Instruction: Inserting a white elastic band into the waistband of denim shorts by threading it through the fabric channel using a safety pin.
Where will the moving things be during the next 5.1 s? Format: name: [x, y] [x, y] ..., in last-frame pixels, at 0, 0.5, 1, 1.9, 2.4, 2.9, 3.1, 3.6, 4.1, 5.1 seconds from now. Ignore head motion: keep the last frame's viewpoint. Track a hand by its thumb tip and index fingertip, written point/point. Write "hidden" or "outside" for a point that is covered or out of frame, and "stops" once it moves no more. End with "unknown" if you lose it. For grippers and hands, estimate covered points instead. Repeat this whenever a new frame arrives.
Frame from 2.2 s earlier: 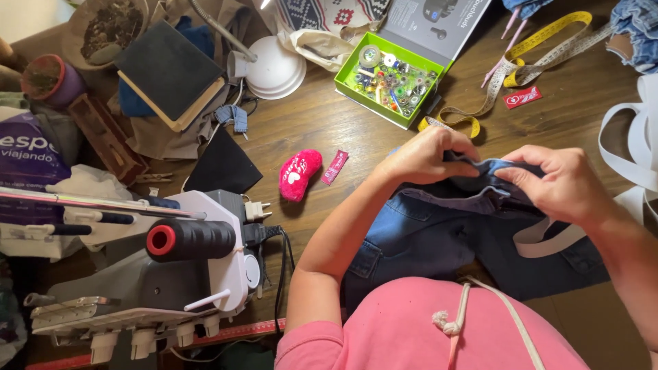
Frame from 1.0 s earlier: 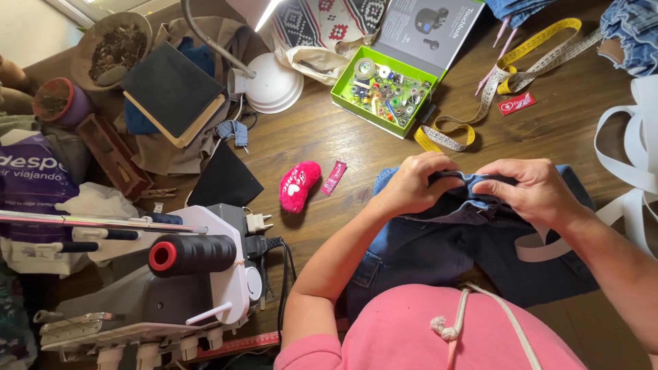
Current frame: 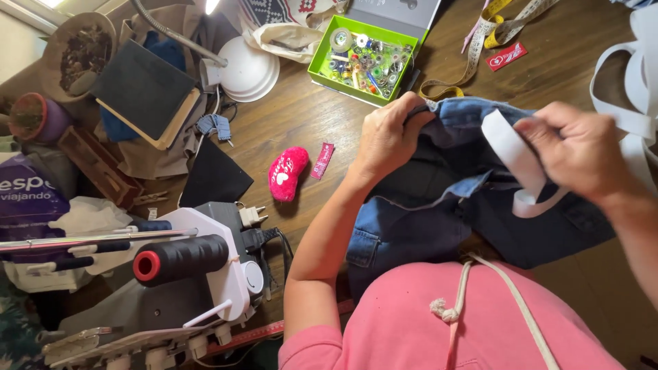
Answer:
blue denim shorts: [463, 195] [480, 194] [464, 204] [461, 205] [459, 209] [460, 206] [458, 205] [461, 208] [462, 211] [481, 202]
white elastic band: [529, 185] [566, 190] [547, 198] [543, 199] [541, 196] [536, 193] [535, 192] [534, 197] [539, 198] [587, 165]
left hand: [429, 114]/[420, 114] [433, 131]/[429, 131] [428, 137]/[424, 132] [410, 155]/[404, 152] [432, 161]/[430, 155] [408, 155]/[399, 150] [404, 144]/[408, 153] [424, 137]/[424, 136] [428, 154]/[416, 153] [405, 129]/[405, 134]
right hand: [521, 125]/[527, 132] [548, 112]/[576, 109] [450, 147]/[448, 131] [449, 144]/[441, 134] [444, 161]/[440, 153] [441, 143]/[431, 134] [442, 138]/[432, 129] [442, 146]/[441, 134] [436, 155]/[435, 145] [590, 118]/[594, 130]

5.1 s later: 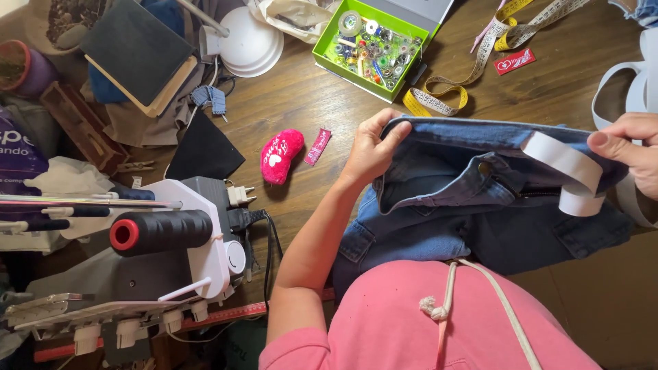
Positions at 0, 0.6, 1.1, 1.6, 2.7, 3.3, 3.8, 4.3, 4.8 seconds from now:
blue denim shorts: [473, 206] [471, 201] [458, 207] [454, 208] [449, 207] [450, 210] [438, 215] stops
white elastic band: [581, 180] [542, 122] [587, 130] [570, 115] [546, 211] [537, 202] [590, 172] stops
left hand: [408, 124]/[407, 129] [418, 126]/[416, 135] [428, 127]/[425, 136] [441, 151]/[433, 145] [402, 110]/[377, 85] [444, 149]/[437, 133] [434, 170]/[433, 162] [419, 155]/[415, 144] [430, 149]/[430, 146]
right hand: [590, 134]/[593, 146] [516, 134]/[546, 112] [453, 132]/[452, 110] [452, 145]/[447, 139] [466, 145]/[461, 133] [463, 161]/[463, 140] [443, 174]/[429, 160] [445, 167]/[440, 158] [440, 154]/[441, 142]

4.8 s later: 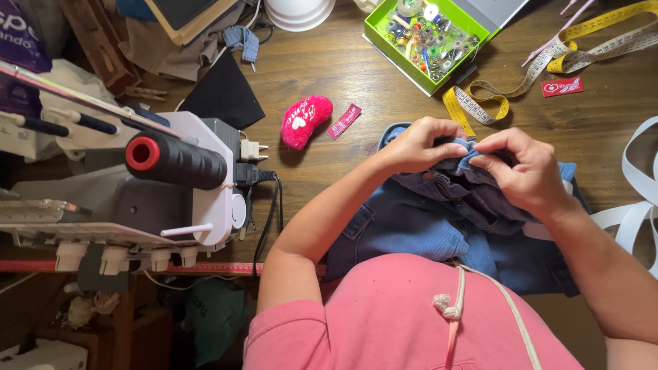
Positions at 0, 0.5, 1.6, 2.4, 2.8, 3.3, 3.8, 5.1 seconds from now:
blue denim shorts: [452, 218] [476, 216] [489, 221] [473, 217] [473, 218] [477, 221] [477, 218] [497, 229]
white elastic band: [629, 214] outside [602, 211] [595, 220] [596, 217] [611, 224] [633, 171] outside
left hand: [466, 151]/[465, 148] [462, 134]/[450, 131] [456, 137]/[445, 138] [481, 145]/[476, 137] [478, 147]/[466, 145] [484, 146]/[471, 154] [490, 144]/[503, 146] [502, 141]/[492, 142]
right hand: [474, 159]/[479, 147] [535, 198]/[558, 195] [615, 166]/[623, 185] [514, 147]/[499, 139] [500, 157]/[493, 165] [510, 151]/[512, 154] [515, 148]/[522, 139] [512, 145]/[527, 144]

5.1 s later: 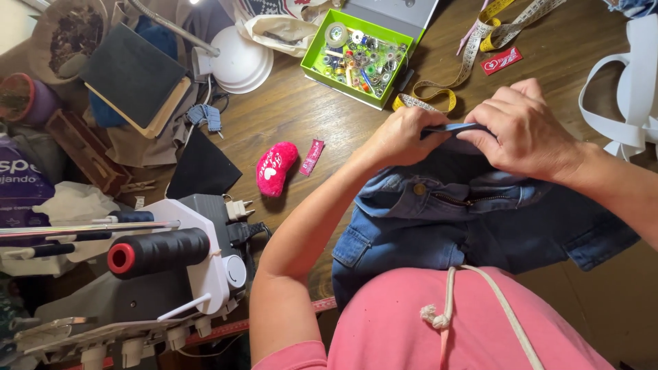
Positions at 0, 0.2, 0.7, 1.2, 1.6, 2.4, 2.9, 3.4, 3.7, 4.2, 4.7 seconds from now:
blue denim shorts: [473, 216] [473, 212] [479, 212] [479, 207] [470, 207] [454, 207] [462, 204] [437, 202] [448, 213] [427, 215] [426, 214]
white elastic band: [622, 132] [577, 172] [601, 164] [634, 129] [561, 112] [539, 111] [571, 111] [603, 151] [605, 156] [575, 150] [570, 149]
left hand: [448, 134]/[442, 137] [430, 131]/[444, 123] [448, 130]/[466, 113] [433, 132]/[431, 132] [454, 133]/[452, 120] [425, 145]/[413, 151] [386, 202]/[374, 190] [357, 135]/[348, 138] [443, 146]/[435, 130] [427, 167]/[424, 159] [411, 162]/[407, 153]
right hand: [460, 134]/[473, 129] [480, 140]/[481, 124] [502, 116]/[506, 114] [507, 117]/[506, 100] [452, 134]/[454, 113] [438, 138]/[436, 135] [461, 106]/[465, 102] [484, 128]/[484, 124] [481, 132]/[481, 122] [445, 161]/[445, 153] [439, 154]/[439, 150]

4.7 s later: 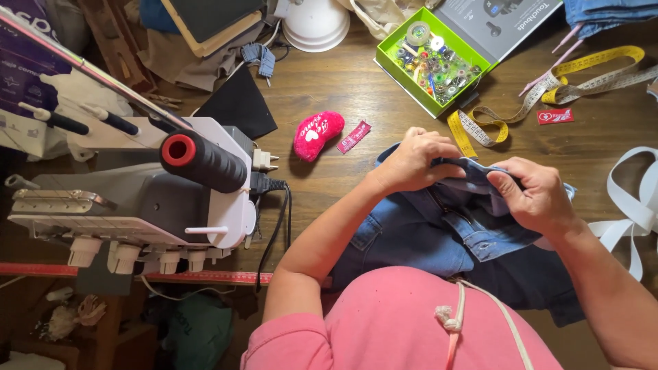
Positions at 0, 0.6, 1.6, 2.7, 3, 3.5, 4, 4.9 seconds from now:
blue denim shorts: [458, 228] [464, 234] [479, 230] [478, 231] [478, 236] [475, 234] [471, 239] [470, 242]
white elastic band: [627, 211] [634, 208] [653, 211] [650, 214] [650, 212] [644, 212] [641, 213] [639, 217]
left hand: [464, 175]/[461, 165] [476, 165]/[465, 163] [472, 145]/[463, 147] [505, 167]/[482, 171] [505, 179]/[489, 180] [480, 174]/[476, 169] [458, 173]/[452, 170] [456, 208]/[450, 198]
right hand: [492, 177]/[490, 174] [498, 174]/[502, 165] [512, 171]/[511, 161] [535, 171]/[527, 175] [534, 180]/[536, 197] [504, 183]/[511, 185] [482, 190]/[490, 186] [468, 217]/[467, 204]

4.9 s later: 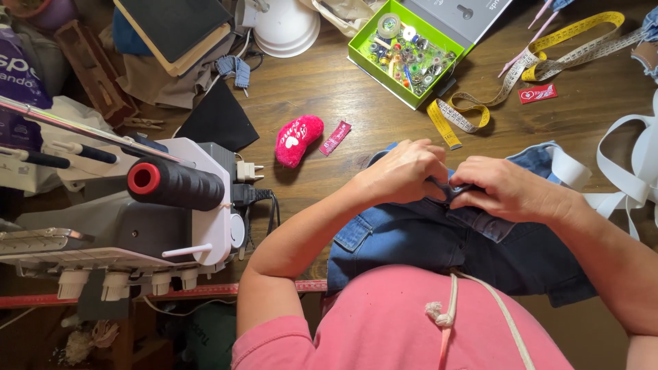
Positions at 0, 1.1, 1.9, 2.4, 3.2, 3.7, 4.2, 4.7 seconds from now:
blue denim shorts: [458, 231] [457, 231] [455, 231] [455, 232] [452, 232] [462, 221] [466, 216] [467, 212]
white elastic band: [622, 190] [615, 198] [612, 199] [606, 200] [604, 200] [565, 186] [595, 177] [632, 126]
left hand: [441, 198]/[433, 189] [434, 176]/[434, 173] [449, 190]/[447, 181] [444, 204]/[436, 192] [441, 174]/[433, 170] [423, 151]/[413, 151] [404, 137]/[395, 141] [414, 131]/[406, 137]
right hand: [454, 206]/[452, 193] [451, 186]/[450, 171] [457, 194]/[447, 172] [449, 208]/[448, 193] [446, 186]/[448, 174] [547, 186]/[543, 160] [573, 185]/[589, 163] [545, 159]/[561, 158]

